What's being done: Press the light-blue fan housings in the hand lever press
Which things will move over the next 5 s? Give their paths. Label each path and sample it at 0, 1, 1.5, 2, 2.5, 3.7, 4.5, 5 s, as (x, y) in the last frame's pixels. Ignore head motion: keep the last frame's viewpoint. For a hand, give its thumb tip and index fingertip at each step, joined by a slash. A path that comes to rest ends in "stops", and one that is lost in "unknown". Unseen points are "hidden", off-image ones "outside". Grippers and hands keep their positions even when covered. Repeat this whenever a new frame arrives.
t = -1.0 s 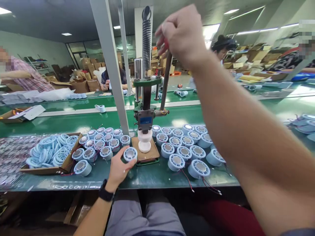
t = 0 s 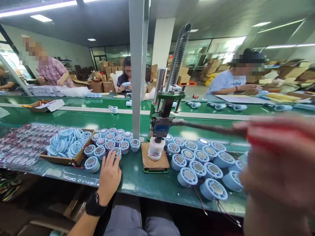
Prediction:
press lever with red knob: (266, 136) (205, 52) stops
light-blue fan housing: (155, 152) (157, 158) (288, 215) (270, 189) (270, 189) hidden hidden hidden
light-blue fan housing: (115, 155) (134, 157) (134, 157) (134, 157) (137, 174) (143, 151) (153, 154) (153, 154)
light-blue fan housing: (92, 164) (92, 164) (92, 164) (92, 164) (92, 164) (92, 164) (92, 164) (126, 161)
light-blue slotted ring cover: hidden hidden (92, 159) (118, 174) (104, 177) (143, 150) hidden hidden
left hand: (116, 165)/(121, 155) (74, 142)/(73, 147) (95, 153)/(96, 153) (118, 180)/(117, 170) (109, 180)/(102, 170) (148, 157)/(144, 146) (109, 163)/(107, 153) (124, 169)/(129, 158)
right hand: (243, 116)/(230, 104) (153, 158)/(165, 148) (272, 197)/(302, 197) unknown

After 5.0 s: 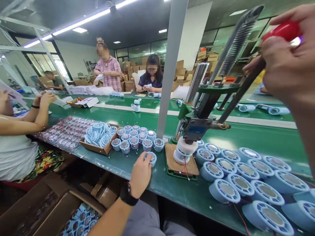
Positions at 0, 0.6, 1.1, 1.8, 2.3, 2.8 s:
press lever with red knob: (284, 33) (278, 36) stops
light-blue fan housing: (182, 155) (186, 156) outside hidden hidden hidden
light-blue fan housing: (150, 159) (161, 154) (161, 154) (160, 152) (158, 177) (158, 178)
light-blue slotted ring cover: hidden hidden (145, 169) (142, 167) (160, 175) (159, 175)
left hand: (148, 165)/(153, 156) (106, 132)/(104, 136) (143, 175)/(144, 174) (144, 172)/(144, 163) (157, 181)/(159, 161) (159, 180)/(157, 162)
right hand: (274, 34)/(269, 25) (179, 149)/(196, 141) outside (167, 157)/(163, 150) (161, 184)/(161, 167) (157, 180)/(163, 165)

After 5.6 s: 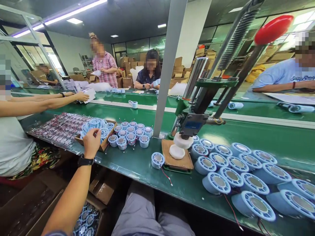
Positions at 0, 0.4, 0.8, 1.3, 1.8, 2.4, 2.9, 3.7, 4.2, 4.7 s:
press lever with red knob: (274, 29) (274, 29) (274, 29) (274, 29) (274, 29) (292, 17) (286, 21) (276, 28) stops
light-blue fan housing: (157, 160) (157, 160) (155, 170) (157, 173) (156, 163) (179, 149) (178, 151) (181, 150) outside outside
light-blue fan housing: (144, 141) (144, 141) (144, 141) (144, 141) (144, 141) (144, 141) (145, 143) (153, 155) stops
light-blue slotted ring cover: (97, 134) (140, 169) (141, 165) (160, 170) (158, 161) hidden hidden (183, 149) outside outside
left hand: (101, 132)/(101, 132) (137, 163)/(140, 160) (142, 171)/(140, 157) (157, 177)/(157, 154) (161, 168)/(159, 155) (182, 150)/(180, 139) (144, 149)/(151, 143) (97, 136)/(96, 137) unknown

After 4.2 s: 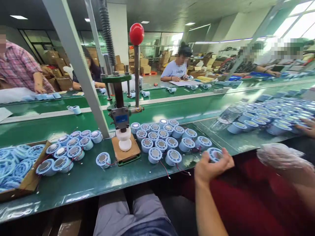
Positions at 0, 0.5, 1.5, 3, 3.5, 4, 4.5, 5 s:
press lever with red knob: (137, 33) (137, 33) (137, 33) (135, 44) (137, 42) (139, 40) stops
light-blue fan housing: (215, 156) (198, 143) (198, 143) hidden hidden hidden hidden hidden
light-blue fan housing: (103, 160) (103, 160) (108, 177) (123, 146) (122, 146) (122, 146) (128, 140) (218, 157)
light-blue fan housing: (63, 165) (63, 165) (63, 165) (63, 165) (63, 170) (100, 163) (110, 158) (110, 158)
light-blue slotted ring cover: (216, 155) (198, 141) (198, 141) hidden hidden hidden hidden hidden
light-blue slotted ring cover: hidden (84, 181) (108, 175) hidden hidden hidden hidden (220, 156)
right hand: (205, 152)/(223, 149) (190, 148)/(199, 138) (112, 182)/(112, 162) (138, 29)/(128, 51) unknown

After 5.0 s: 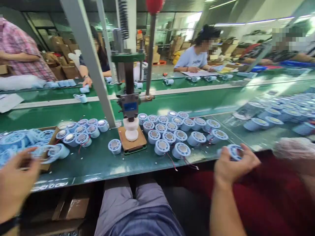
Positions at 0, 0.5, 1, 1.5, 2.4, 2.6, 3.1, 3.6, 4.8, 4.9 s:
press lever with red knob: (155, 4) (155, 4) (155, 4) (155, 4) (155, 4) (164, 42) (189, 147) outside (156, 1) (156, 1)
light-blue fan housing: (232, 153) (210, 141) (210, 141) (210, 141) hidden hidden hidden hidden hidden hidden
light-blue fan housing: (115, 146) (115, 146) (114, 161) (116, 162) (114, 142) (130, 131) (129, 135) (129, 135) (211, 159) (204, 159)
light-blue fan housing: (84, 140) (84, 140) (84, 140) (84, 140) (84, 140) (84, 140) (84, 140) (88, 158) (112, 148) (112, 148)
light-blue slotted ring cover: (235, 152) (212, 139) (212, 139) (212, 139) hidden hidden hidden hidden hidden hidden
light-blue slotted ring cover: hidden (98, 161) (96, 161) (115, 161) (115, 141) hidden hidden hidden (214, 161) (207, 159)
right hand: (220, 147)/(237, 145) (202, 140)/(213, 126) (115, 166)/(107, 160) (116, 164)/(120, 150) (144, 51)/(149, 22) unknown

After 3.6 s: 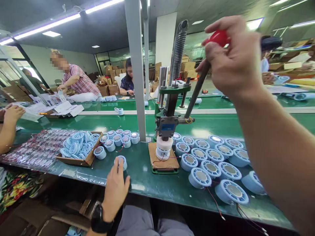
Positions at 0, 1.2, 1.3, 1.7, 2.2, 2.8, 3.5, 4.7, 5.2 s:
press lever with red knob: (219, 39) (209, 44) (209, 44) (209, 44) (209, 44) (209, 44) (209, 44) (201, 46) hidden
light-blue fan housing: (163, 152) (296, 225) (280, 220) (288, 208) (267, 188) (270, 187) (270, 187) hidden hidden
light-blue fan housing: (121, 163) (142, 160) (142, 160) (142, 160) (142, 160) (141, 167) (146, 178) (165, 152) (163, 152)
light-blue slotted ring cover: hidden (306, 232) (289, 224) (290, 207) (274, 186) (276, 186) (276, 186) hidden hidden
light-blue slotted ring cover: hidden hidden hidden hidden (128, 169) (126, 168) (147, 176) hidden hidden
right hand: (219, 34)/(211, 25) (285, 221)/(305, 216) (267, 214)/(280, 206) (264, 199)/(274, 192) (266, 183)/(268, 173) (140, 172)/(134, 165) (149, 185)/(150, 166) (217, 32)/(196, 62) unknown

